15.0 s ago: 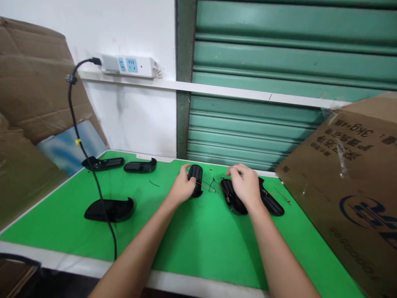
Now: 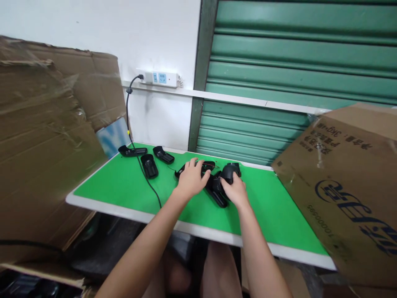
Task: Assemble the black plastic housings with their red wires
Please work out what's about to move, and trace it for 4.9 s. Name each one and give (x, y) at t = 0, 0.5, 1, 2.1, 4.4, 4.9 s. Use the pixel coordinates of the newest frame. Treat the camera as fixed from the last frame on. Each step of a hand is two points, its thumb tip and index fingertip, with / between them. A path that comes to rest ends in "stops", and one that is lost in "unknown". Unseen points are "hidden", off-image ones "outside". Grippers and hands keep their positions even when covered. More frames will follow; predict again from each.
left hand: (209, 170)/(205, 162) outside outside (12, 292)/outside unknown

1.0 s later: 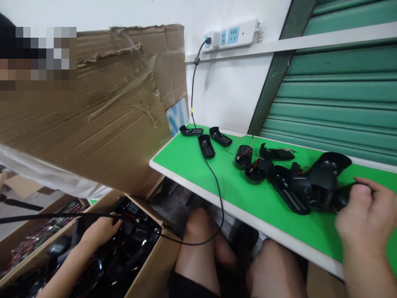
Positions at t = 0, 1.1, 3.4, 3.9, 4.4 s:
left hand: (121, 217)/(120, 220) (130, 208)/(130, 215) unknown
right hand: (354, 186)/(349, 176) (350, 189)/(357, 183) (333, 188)/(356, 180) (342, 189)/(356, 182) (378, 191)/(381, 188)

